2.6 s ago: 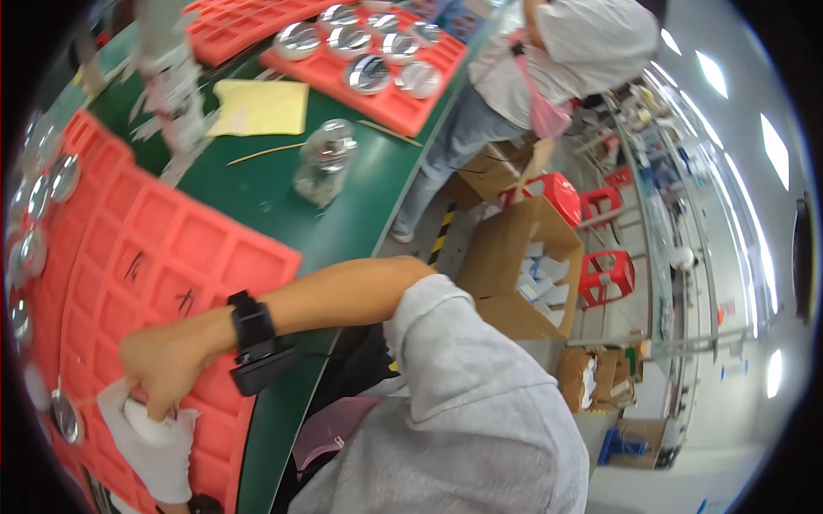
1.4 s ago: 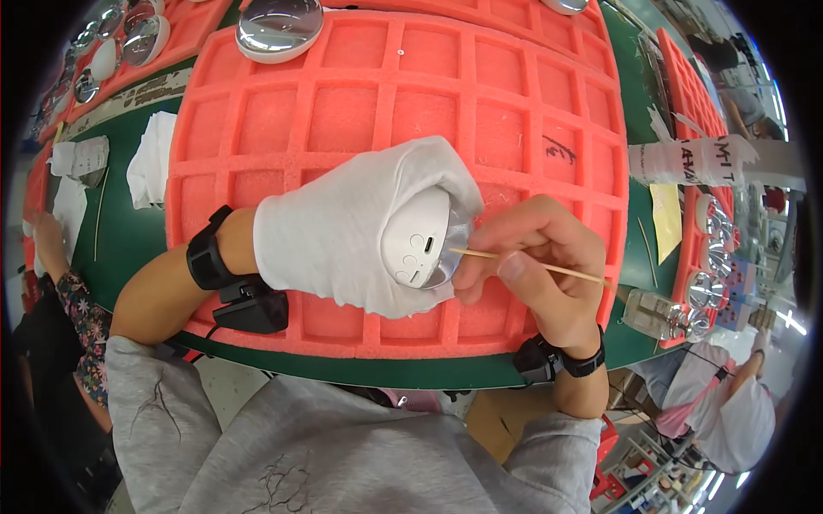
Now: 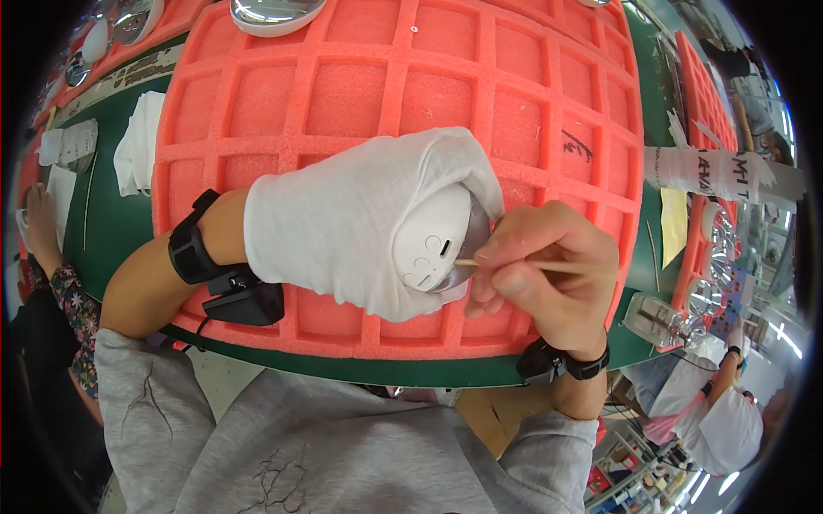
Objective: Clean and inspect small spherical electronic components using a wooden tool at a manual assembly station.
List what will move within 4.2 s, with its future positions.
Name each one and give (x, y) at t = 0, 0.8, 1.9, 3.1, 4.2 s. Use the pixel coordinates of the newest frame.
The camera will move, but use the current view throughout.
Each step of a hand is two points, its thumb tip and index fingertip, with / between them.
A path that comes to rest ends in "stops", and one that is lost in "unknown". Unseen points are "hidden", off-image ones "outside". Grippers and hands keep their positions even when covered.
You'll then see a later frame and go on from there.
white and clear sphere device: (437, 239) (435, 240) (438, 232) (474, 204) (482, 225)
bent wooden stick: (547, 266) (594, 233) (587, 235) hidden hidden
left hand: (444, 301)/(485, 216) (436, 292)/(491, 218) (463, 263)/(461, 224) (497, 251)/(499, 220) (457, 272)/(460, 220)
right hand: (503, 251)/(492, 252) (478, 243)/(469, 242) (468, 256)/(468, 256) (637, 171)/(581, 169) (651, 151)/(623, 149)

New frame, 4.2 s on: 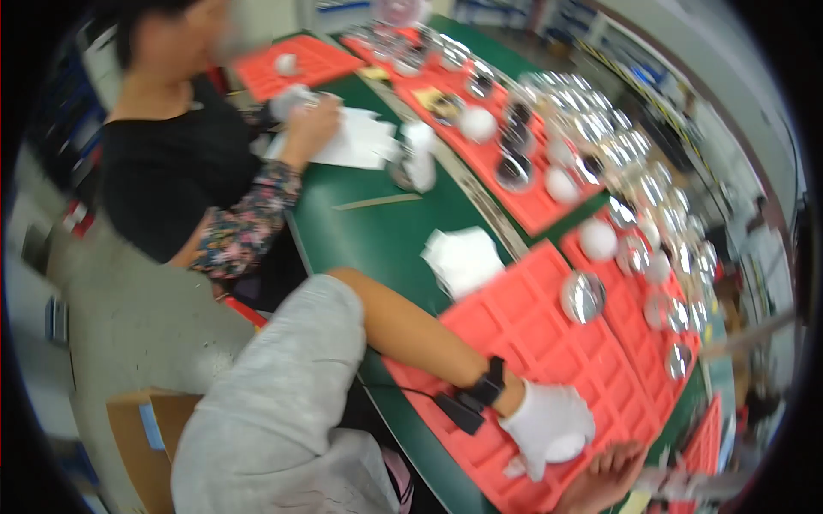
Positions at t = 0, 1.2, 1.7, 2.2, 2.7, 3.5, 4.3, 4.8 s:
white and clear sphere device: (564, 443) (548, 442) (557, 449) (551, 446) (550, 445) (564, 449) (545, 443) (545, 431)
bent wooden stick: hidden (623, 454) (616, 441) (612, 430) (614, 433) hidden hidden (624, 434)
white and clear sphere device: (300, 103) (300, 103) (300, 103) (300, 103) (300, 103) (300, 103) (624, 380) (652, 450)
left hand: (540, 457)/(556, 437) (527, 463)/(556, 439) (531, 463)/(545, 442) (529, 465)/(542, 437) (526, 450)/(535, 431) (524, 463)/(529, 447) (522, 461)/(522, 449) (523, 458)/(571, 429)
right hand: (643, 447)/(631, 442) (649, 449)/(609, 466) (652, 454)/(618, 470) (640, 441)/(608, 465) (633, 447)/(598, 472) (602, 409)/(606, 397) (669, 373)/(606, 356) (652, 448)/(642, 423)

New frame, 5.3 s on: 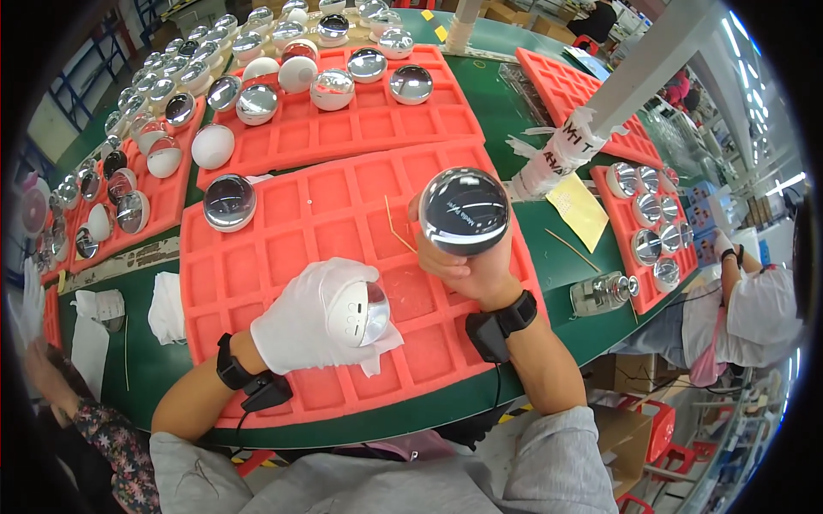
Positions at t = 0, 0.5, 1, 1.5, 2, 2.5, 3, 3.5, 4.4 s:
white and clear sphere device: (358, 314) (358, 314) (360, 313) (361, 312) (360, 311) (364, 311) (368, 300) (369, 303) (371, 309)
white and clear sphere device: (463, 212) (454, 233) (441, 240) (415, 207) (424, 226) (418, 241) (276, 288) (132, 344) (137, 352)
left hand: (382, 348)/(373, 278) (389, 351)/(375, 280) (383, 349)/(373, 277) (384, 348)/(373, 276) (384, 346)/(373, 278) (390, 341)/(382, 279) (390, 341)/(370, 333) (235, 326)/(238, 312) (381, 325)/(368, 288)
right hand: (484, 175)/(418, 210) (486, 179)/(417, 208) (472, 184)/(403, 213) (481, 197)/(390, 199) (401, 282)/(412, 171) (400, 300)/(401, 192) (350, 324)/(333, 219) (131, 377)/(134, 346) (144, 381)/(159, 361)

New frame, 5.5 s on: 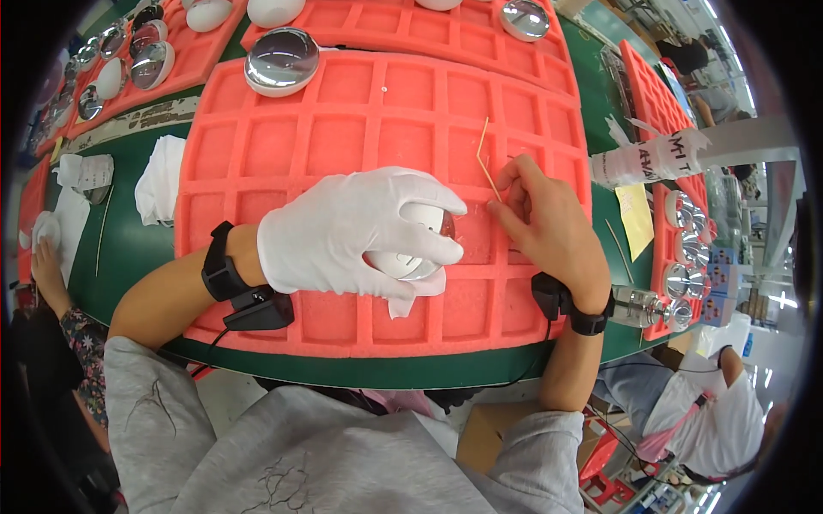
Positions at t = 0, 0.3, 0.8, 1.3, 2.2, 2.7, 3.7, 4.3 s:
white and clear sphere device: (411, 240) (414, 245) (413, 251) (408, 260) (405, 262) (406, 255) (399, 262) (398, 252)
bent wooden stick: (485, 167) (517, 194) (535, 206) (541, 229) (531, 238) (528, 210) (453, 267) (498, 197)
left hand: (405, 287)/(446, 255) (423, 288)/(447, 243) (427, 280)/(437, 234) (414, 285)/(441, 233) (421, 286)/(440, 234) (414, 287)/(429, 244) (408, 288)/(430, 241) (418, 284)/(429, 251)
right hand: (496, 202)/(511, 186) (519, 193)/(522, 194) (490, 213)/(482, 208) (472, 241)/(455, 240) (461, 241)/(443, 244) (467, 229)/(447, 240) (438, 258)/(430, 264) (452, 228)/(432, 238)

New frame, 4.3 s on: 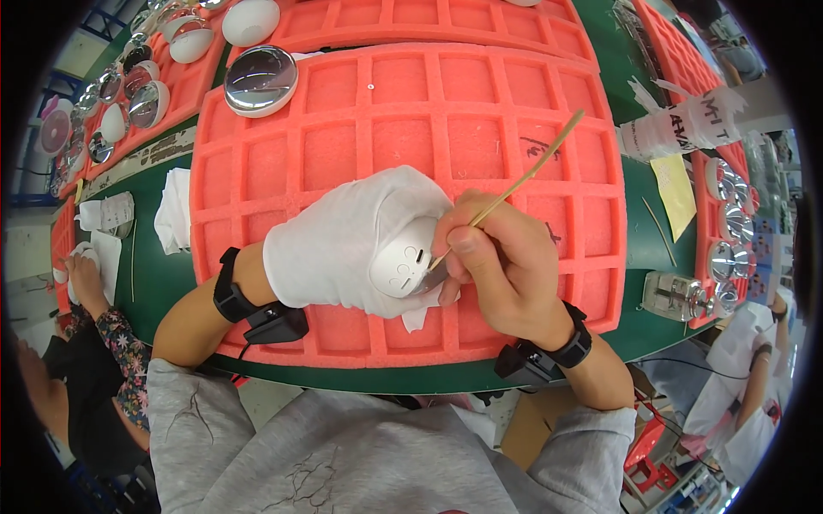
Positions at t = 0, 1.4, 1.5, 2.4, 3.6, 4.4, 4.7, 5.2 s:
bent wooden stick: (509, 191) (430, 228) (438, 220) (510, 181) (505, 204) (494, 229) (493, 203) (488, 222)
right hand: (453, 237)/(435, 247) (427, 257)/(419, 263) (430, 263)/(424, 265) (455, 231)/(442, 250) (453, 236)/(439, 241) (442, 249)/(435, 258) (439, 259)/(433, 265) (446, 266)/(433, 258)

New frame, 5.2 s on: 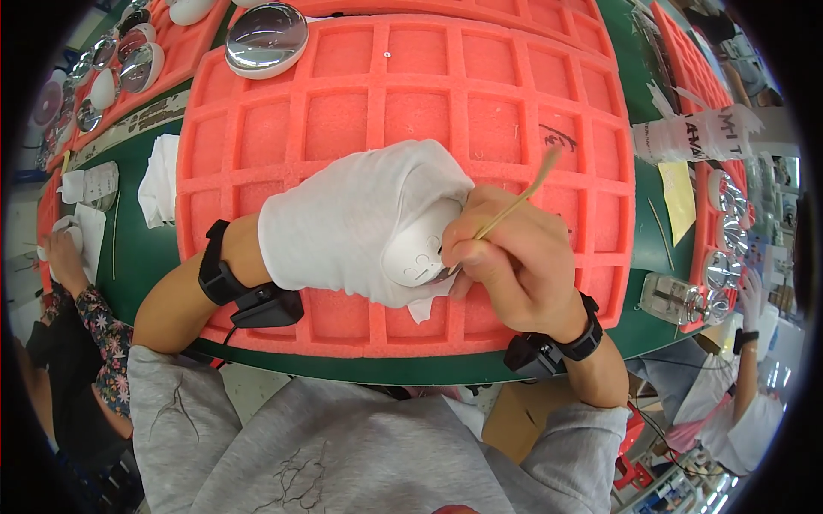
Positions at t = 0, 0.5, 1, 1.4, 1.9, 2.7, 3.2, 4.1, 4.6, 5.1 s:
white and clear sphere device: (422, 251) (419, 256) (418, 253) (436, 239) (443, 243) (432, 240) (436, 239) (446, 244) (453, 247) (456, 248)
bent wooden stick: (512, 207) (523, 207) (477, 229) (550, 209) (472, 228) (465, 212) (514, 203) (538, 288) (562, 286) (557, 290)
left hand: (432, 280)/(454, 233) (420, 288)/(451, 224) (419, 286)/(447, 223) (450, 274)/(448, 215) (456, 265)/(447, 203) (446, 272)/(433, 216) (454, 271)/(453, 190) (447, 264)/(449, 199) (450, 268)/(461, 204) (454, 278)/(464, 214)
right hand: (465, 251)/(447, 242) (455, 240)/(447, 251) (444, 255)/(448, 264) (514, 212)/(483, 220) (485, 247)/(493, 241) (466, 250)/(467, 254) (471, 249)/(475, 261) (478, 263)/(481, 271) (482, 268)/(489, 276) (480, 275)/(491, 282)

